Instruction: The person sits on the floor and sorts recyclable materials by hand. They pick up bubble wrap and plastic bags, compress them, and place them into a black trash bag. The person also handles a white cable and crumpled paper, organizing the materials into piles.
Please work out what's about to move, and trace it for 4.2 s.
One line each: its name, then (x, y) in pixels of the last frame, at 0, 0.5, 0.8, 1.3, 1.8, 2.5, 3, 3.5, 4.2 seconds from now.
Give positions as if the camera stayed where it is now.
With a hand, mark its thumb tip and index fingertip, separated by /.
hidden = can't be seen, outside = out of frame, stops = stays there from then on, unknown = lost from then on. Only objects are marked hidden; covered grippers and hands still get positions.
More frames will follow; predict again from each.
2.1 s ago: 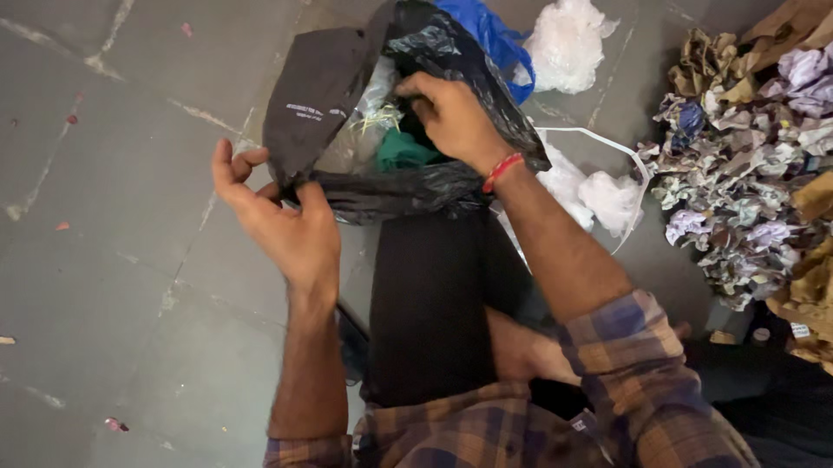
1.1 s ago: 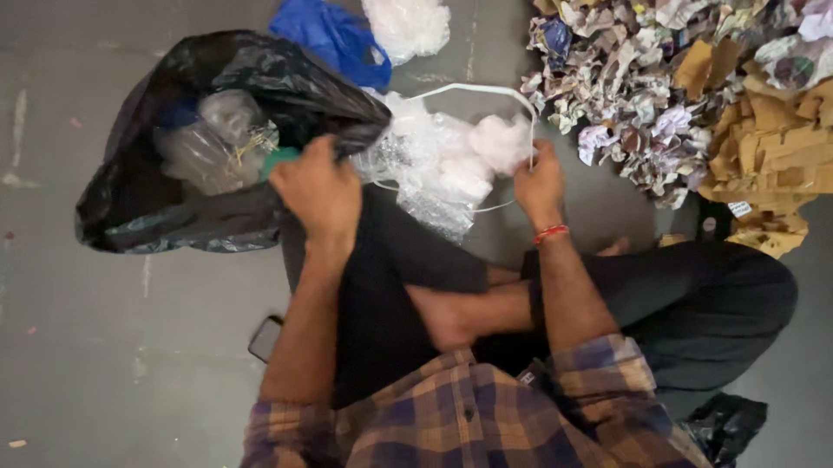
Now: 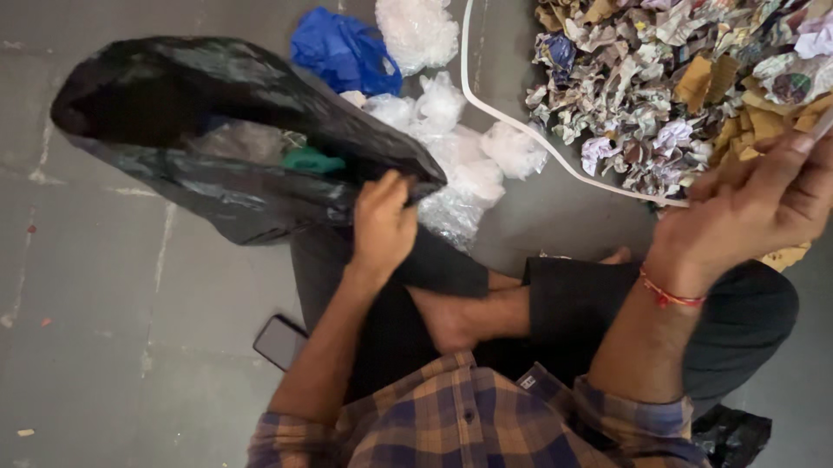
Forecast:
black trash bag: (247, 140) (317, 134) (302, 133) (319, 151) (320, 149) (304, 156) stops
white plastic strap loop: (638, 85) (628, 86) (617, 83) (604, 81) (604, 81) (580, 80) (629, 67) (644, 82) (615, 85)
left hand: (411, 206)/(413, 182) (435, 240)/(442, 217) (372, 202)/(339, 163) (301, 230)/(292, 240) (309, 178)/(292, 187) (407, 112)/(399, 83) (469, 106)/(460, 60) (482, 131)/(485, 83) (512, 161)/(525, 111)
right hand: (806, 146)/(800, 116) (799, 145)/(756, 151) (776, 140)/(752, 129) (763, 136)/(747, 122) (751, 137)/(755, 119) (720, 133)/(727, 110) (727, 138)/(746, 105) (699, 154)/(729, 130) (594, 172)/(608, 149)

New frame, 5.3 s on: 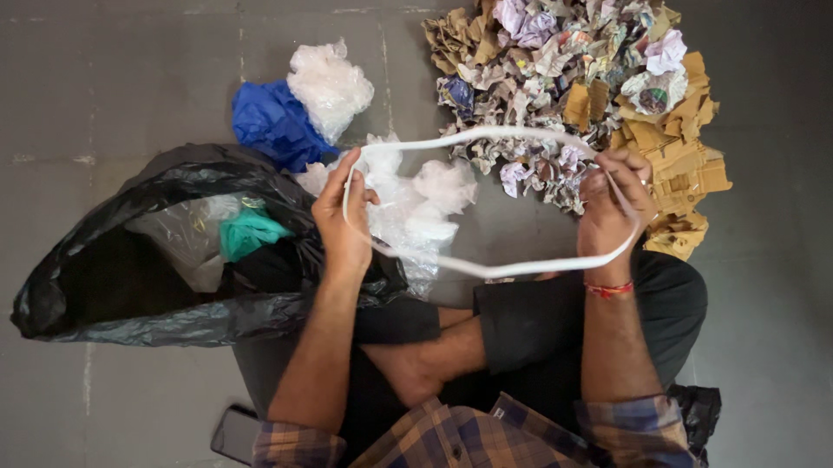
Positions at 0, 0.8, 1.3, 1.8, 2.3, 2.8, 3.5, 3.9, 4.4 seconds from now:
black trash bag: (195, 247) (195, 247) (195, 247) (195, 247) (195, 247) (195, 247) (195, 247) (195, 247) (178, 226)
white plastic strap loop: (488, 202) (477, 165) (479, 170) (483, 170) (493, 143) (478, 139) (70, 280) (240, 223) (211, 200)
left hand: (361, 179)/(359, 155) (364, 174)/(357, 153) (362, 175)/(358, 155) (359, 178)/(359, 159) (364, 179)/(353, 162) (431, 196)/(429, 169) (177, 237)/(194, 225) (206, 214)/(187, 203) (169, 203)/(162, 194)
right hand: (598, 175)/(601, 163) (592, 167)/(598, 149) (592, 167)/(595, 155) (592, 174)/(599, 159) (596, 176)/(613, 154) (500, 201)/(498, 175) (416, 268)/(403, 240) (345, 221)/(342, 176) (347, 164)/(334, 157)

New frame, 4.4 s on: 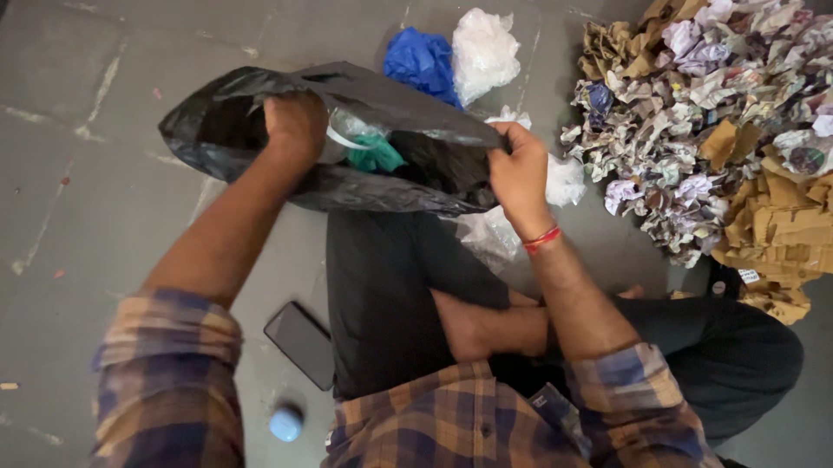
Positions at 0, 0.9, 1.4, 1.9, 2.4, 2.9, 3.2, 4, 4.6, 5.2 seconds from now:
black trash bag: (345, 140) (378, 135) (382, 134) (379, 114) (344, 126) (349, 128) (359, 139) (359, 128) (375, 123) (347, 138)
white plastic strap loop: (341, 135) (319, 117) (348, 149) (388, 112) (364, 137) (359, 124) (362, 154) (292, 174) (367, 157) (367, 157)
left hand: (308, 124)/(304, 115) (290, 100)/(274, 95) (303, 121)/(305, 124) (332, 144)/(328, 140) (361, 158)/(362, 151) (366, 116)/(369, 111) (382, 152)/(378, 150) (356, 172)/(356, 171) (315, 150)/(308, 136) (165, 92)/(167, 104)
right hand: (491, 141)/(482, 131) (518, 128)/(512, 117) (516, 131)/(511, 121) (516, 130)/(507, 124) (422, 200)/(405, 176) (432, 219)/(416, 210) (447, 211)/(449, 197) (446, 48)/(435, 39) (484, 82)/(495, 37) (523, 114)/(506, 101)

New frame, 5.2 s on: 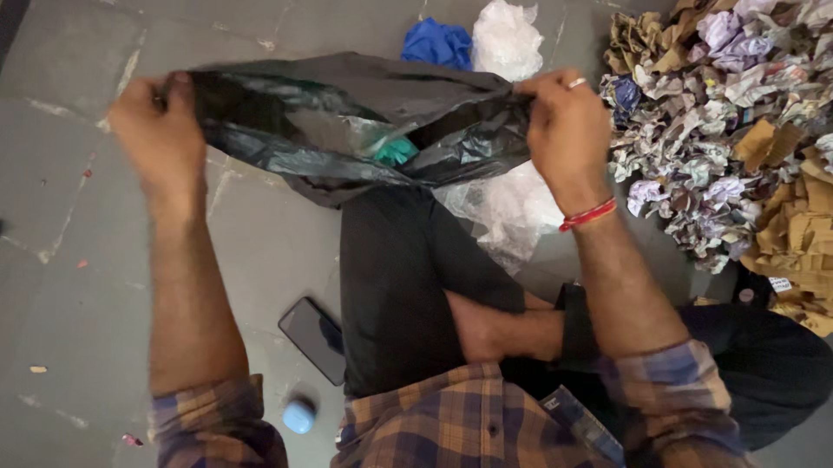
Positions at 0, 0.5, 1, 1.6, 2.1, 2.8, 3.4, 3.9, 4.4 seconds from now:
black trash bag: (358, 130) (346, 140) (350, 116) (344, 118) (359, 134) (362, 128) (367, 142) (379, 141) (405, 152)
thin translucent white plastic bag: (569, 180) (569, 180) (569, 180) (569, 180) (569, 180) (569, 180) (569, 180) (570, 189) (617, 208)
left hand: (181, 83)/(183, 95) (169, 129)/(179, 168) (136, 27)/(158, 16) (172, 82)/(200, 73) (250, 124)/(199, 67) (233, 30)/(214, 15) (393, 166)/(373, 140) (432, 132)/(404, 104) (592, 212)/(596, 201)
right hand: (538, 106)/(521, 92) (524, 144)/(503, 127) (414, 133)/(405, 119) (381, 173)/(352, 163) (354, 251)/(368, 242) (377, 143)/(370, 104) (505, 220)/(497, 205) (579, 219)/(561, 192) (631, 233)/(635, 206)

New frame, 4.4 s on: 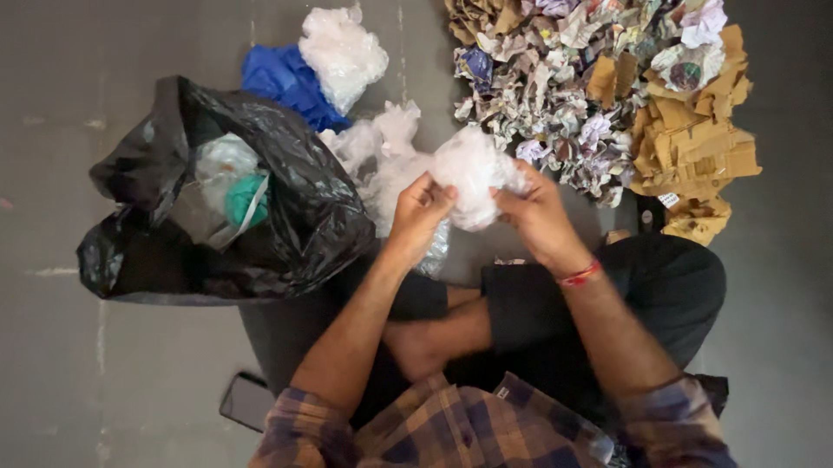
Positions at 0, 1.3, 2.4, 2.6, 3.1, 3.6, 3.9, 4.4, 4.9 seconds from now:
thin translucent white plastic bag: (474, 175) (497, 193) (454, 179) (459, 201) (467, 176) (472, 245) (492, 182) (483, 188) (468, 189)
left hand: (460, 184)/(462, 172) (399, 164)/(417, 166) (426, 181)/(442, 179) (424, 179)/(447, 176) (388, 165)/(406, 168) (445, 201)/(446, 190) (424, 184)/(441, 172) (415, 168)/(423, 174) (415, 169)/(418, 162)
right hand: (498, 193)/(493, 166) (601, 138)/(588, 174) (490, 187)/(521, 138) (478, 187)/(481, 157) (524, 165)/(532, 154) (479, 218)/(488, 179) (519, 164)/(510, 161) (550, 154)/(545, 158) (533, 194)/(536, 178)

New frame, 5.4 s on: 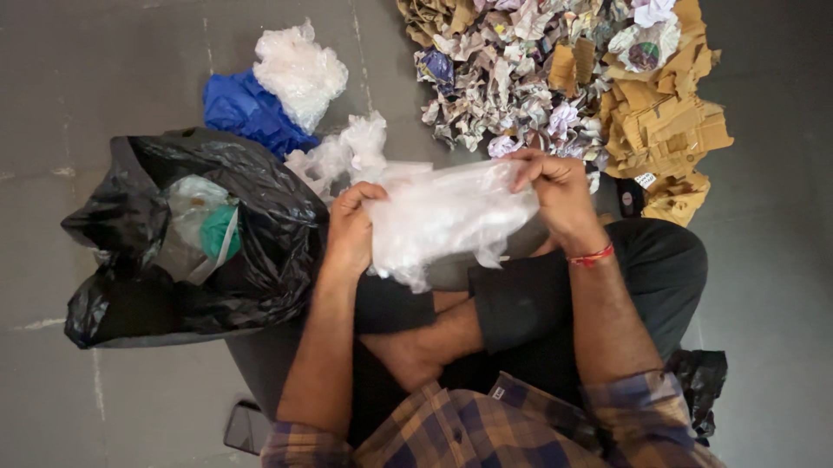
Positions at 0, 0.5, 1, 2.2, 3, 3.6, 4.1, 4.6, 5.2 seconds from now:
thin translucent white plastic bag: (445, 218) (443, 211) (417, 151) (440, 214) (427, 185) (436, 209) (428, 185) (428, 198) (430, 205)
left hand: (382, 207)/(385, 197) (404, 213)/(385, 172) (367, 182)/(375, 166) (410, 203)/(414, 182) (429, 213)/(428, 195) (420, 214)/(421, 197) (400, 203)/(393, 170) (430, 205)/(424, 183) (421, 207)/(426, 194)
right hand: (522, 182)/(516, 184) (494, 192)/(508, 158) (454, 223)/(444, 205) (461, 206)/(450, 202) (443, 193)/(441, 171) (451, 198)/(450, 196) (442, 192)/(449, 179) (433, 210)/(426, 185) (451, 201)/(438, 188)

